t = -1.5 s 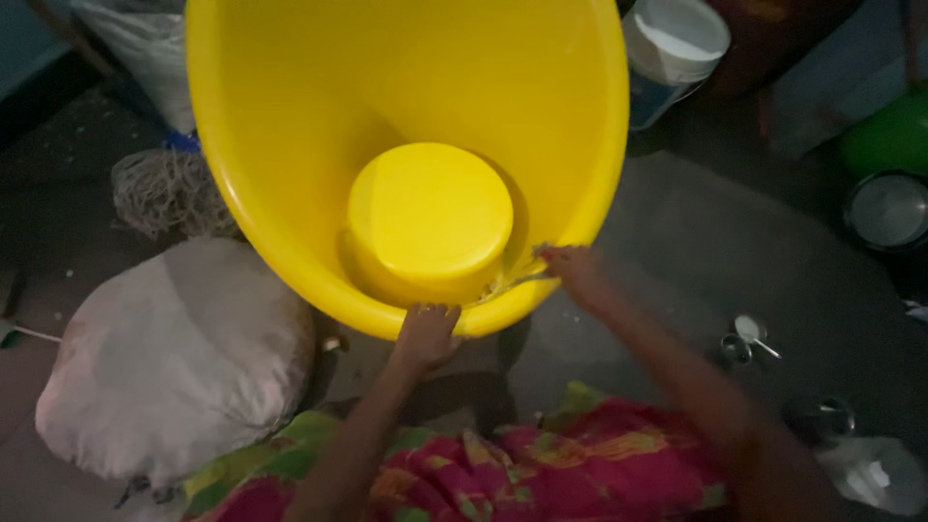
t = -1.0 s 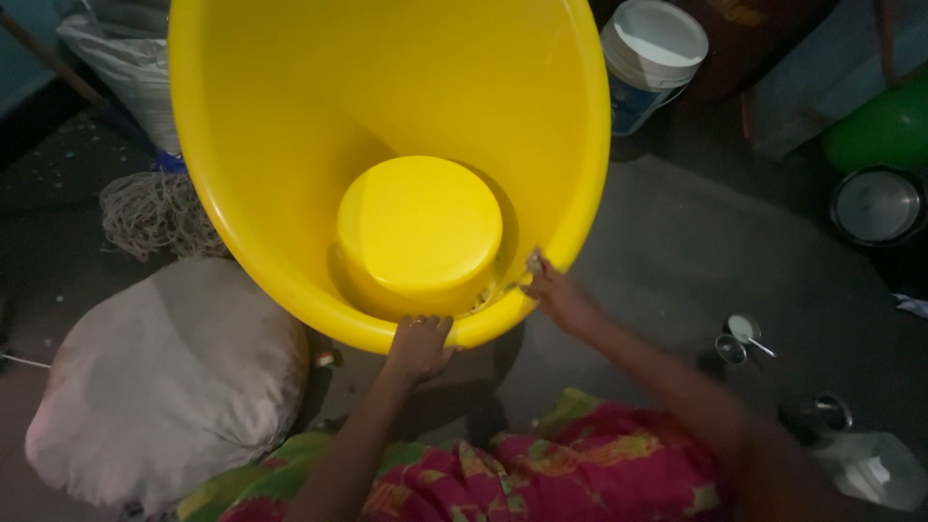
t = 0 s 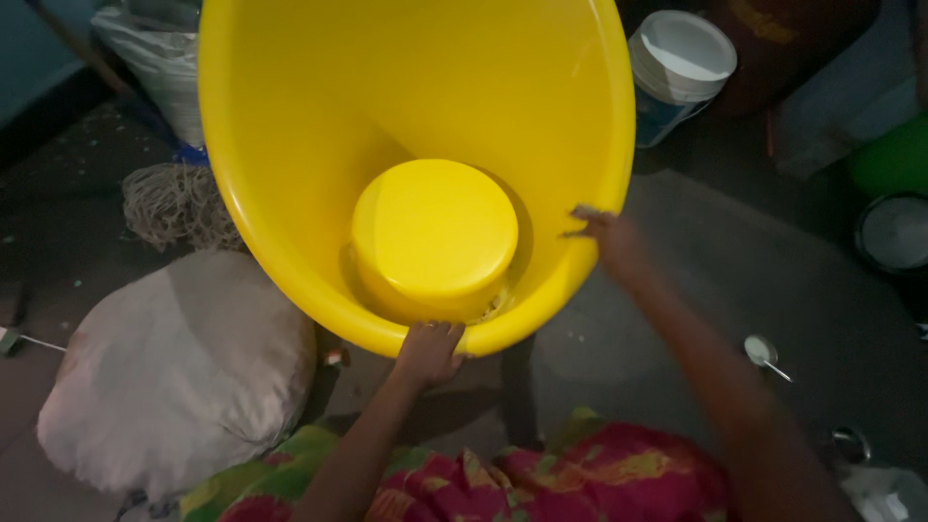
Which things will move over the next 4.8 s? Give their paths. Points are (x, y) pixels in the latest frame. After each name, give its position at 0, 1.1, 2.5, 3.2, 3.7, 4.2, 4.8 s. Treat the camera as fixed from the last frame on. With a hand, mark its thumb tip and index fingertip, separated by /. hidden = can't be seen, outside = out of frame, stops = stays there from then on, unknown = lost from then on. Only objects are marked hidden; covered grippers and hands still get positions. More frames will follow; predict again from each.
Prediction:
small frayed red cleaning rag: (586, 220) (472, 320) (541, 257) (444, 317) (532, 261) (491, 305) (567, 225)
right hand: (584, 217)/(570, 205) (466, 333)/(469, 327) (536, 260)/(545, 252) (420, 317)/(428, 328) (522, 268)/(530, 258) (506, 320)/(485, 303) (568, 233)/(567, 221)

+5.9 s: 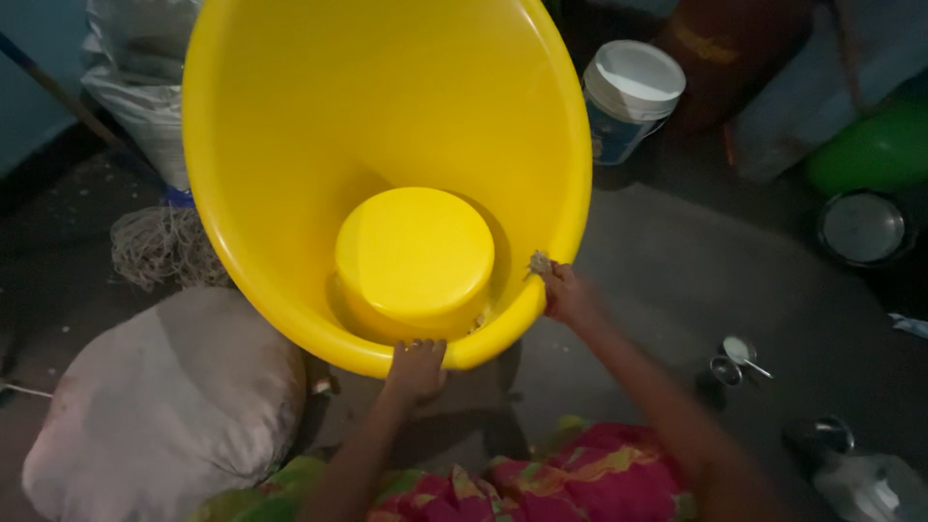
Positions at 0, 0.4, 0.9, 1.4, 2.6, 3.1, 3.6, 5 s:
small frayed red cleaning rag: (541, 265) (508, 298) (531, 266) (523, 274) (526, 273) (470, 327) (519, 277) (509, 292)
left hand: (447, 372)/(440, 343) (470, 365)/(456, 339) (473, 365)/(460, 335) (473, 364)/(458, 335) (470, 370)/(458, 338) (464, 369)/(456, 336) (472, 370)/(460, 337) (472, 371)/(457, 334)
right hand: (538, 261)/(528, 258) (517, 324)/(508, 303) (543, 285)/(530, 264) (541, 304)/(526, 276) (536, 293)/(521, 269) (476, 363)/(467, 333) (516, 285)/(511, 288) (514, 296)/(521, 297)

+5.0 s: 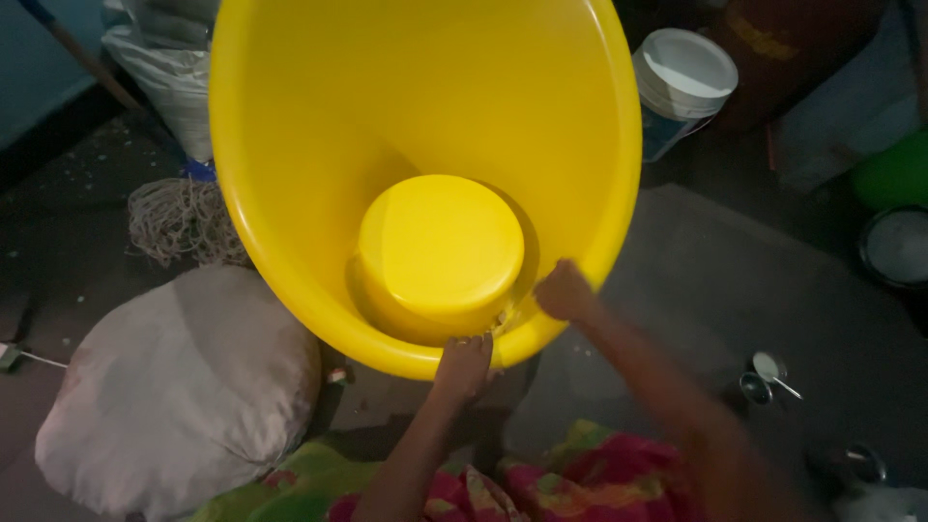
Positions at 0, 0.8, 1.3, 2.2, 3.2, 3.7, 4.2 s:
small frayed red cleaning rag: (541, 294) (550, 270) (509, 320) (499, 330) (504, 326) (499, 328) (511, 348)
left hand: (501, 375)/(486, 335) (500, 374)/(485, 333) (499, 370)/(488, 334) (497, 361)/(487, 337) (496, 356)/(490, 332) (491, 351)/(486, 321) (499, 356)/(506, 333)
right hand: (546, 299)/(553, 300) (558, 274)/(544, 271) (509, 334)/(503, 329) (501, 349)/(496, 328) (501, 349)/(499, 326) (497, 345)/(497, 317) (515, 324)/(517, 302)

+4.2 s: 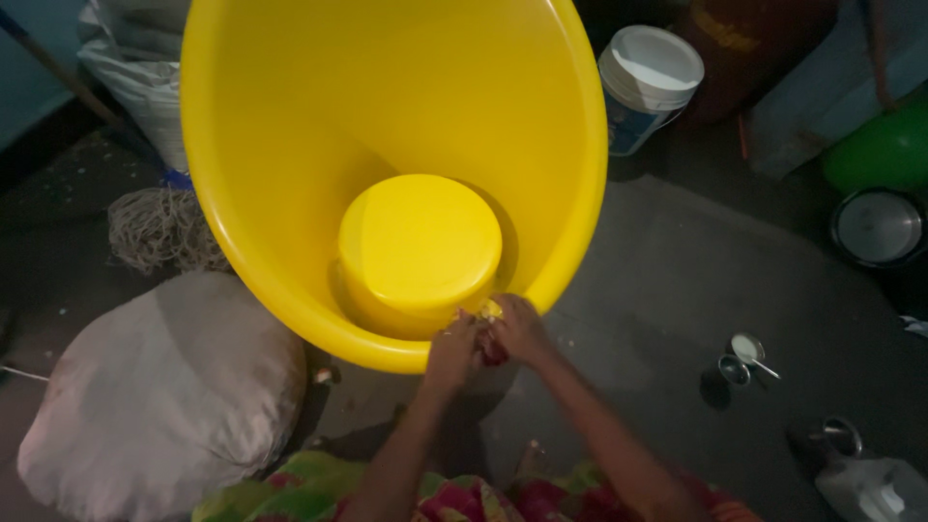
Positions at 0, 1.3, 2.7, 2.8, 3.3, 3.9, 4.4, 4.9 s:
small frayed red cleaning rag: (490, 341) (364, 328) (280, 244) (278, 239) (228, 133) (263, 222) (355, 312) (404, 337)
left hand: (478, 349)/(484, 327) (364, 333)/(359, 328) (275, 262)/(274, 226) (264, 256)/(264, 213) (228, 149)/(199, 101) (254, 239)/(246, 198) (351, 316)/(360, 313) (396, 334)/(391, 299)
right hand: (493, 318)/(494, 296) (480, 313)/(473, 305) (481, 316)/(476, 308) (481, 316)/(476, 307) (481, 311)/(479, 304) (481, 310)/(479, 305) (451, 331)/(448, 314) (404, 349)/(395, 324)

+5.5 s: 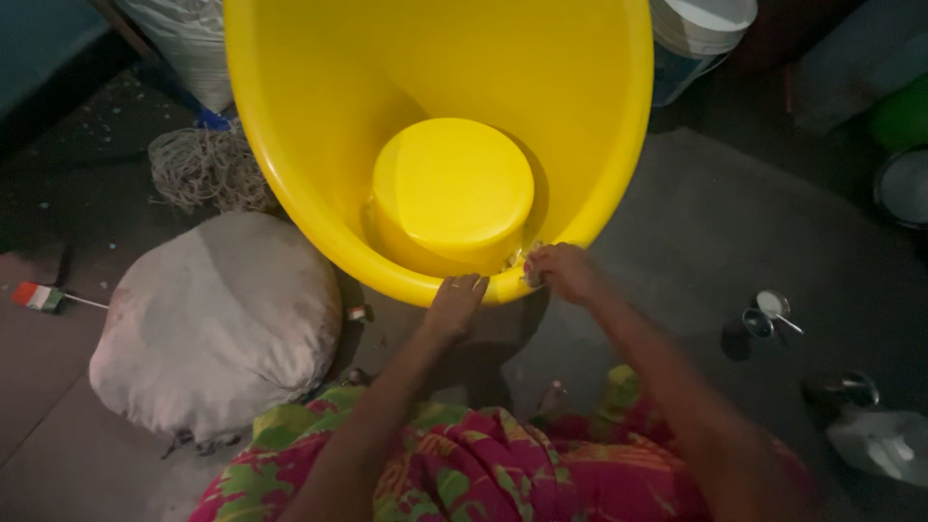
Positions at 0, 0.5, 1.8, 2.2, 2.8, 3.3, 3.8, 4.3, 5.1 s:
small frayed red cleaning rag: (535, 270) (527, 268) (604, 132) (604, 144) (597, 164) (645, 101) (616, 185) (620, 103) (587, 101)
left hand: (473, 304)/(484, 278) (481, 309)/(483, 279) (545, 284)/(544, 237) (539, 288)/(543, 239) (515, 301)/(523, 258) (520, 308)/(529, 263) (518, 308)/(527, 262) (530, 307)/(515, 277) (532, 303)/(518, 275)
right hand: (535, 279)/(528, 275) (525, 279)/(525, 274) (607, 137)/(605, 121) (609, 148)/(610, 131) (603, 166)/(600, 149) (643, 111)/(650, 98) (612, 179)/(612, 192) (619, 101)/(630, 106) (586, 106)/(603, 99)

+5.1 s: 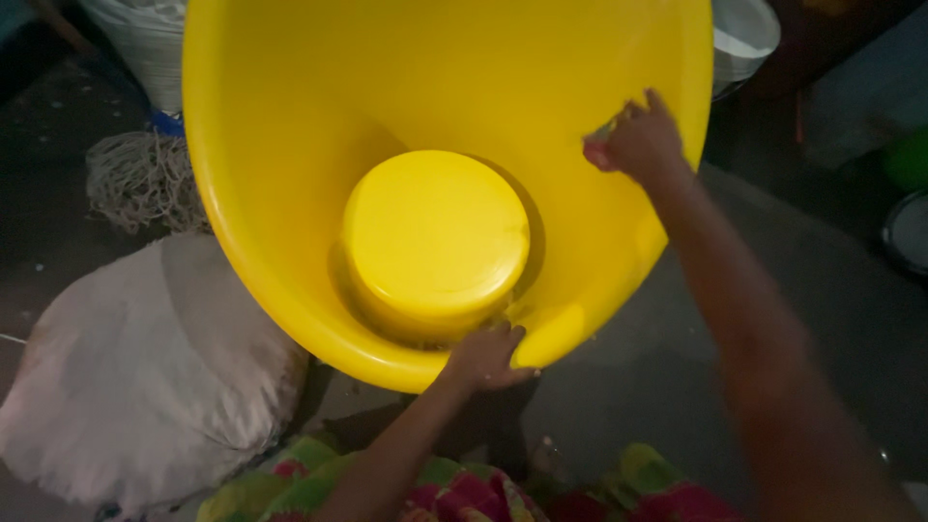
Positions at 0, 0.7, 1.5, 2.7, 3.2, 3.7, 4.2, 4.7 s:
small frayed red cleaning rag: (600, 145) (541, 192) (521, 186) (577, 130) (636, 52) (572, 224) (583, 183) (615, 124)
left hand: (535, 374)/(518, 335) (497, 299)/(495, 272) (482, 266)/(476, 234) stops
right hand: (600, 151)/(617, 143) (542, 194)/(529, 184) (504, 193)/(503, 193) (580, 152)/(579, 144) (643, 75)/(649, 57) (571, 236)/(571, 237) (585, 194)/(590, 198) (614, 138)/(616, 137)

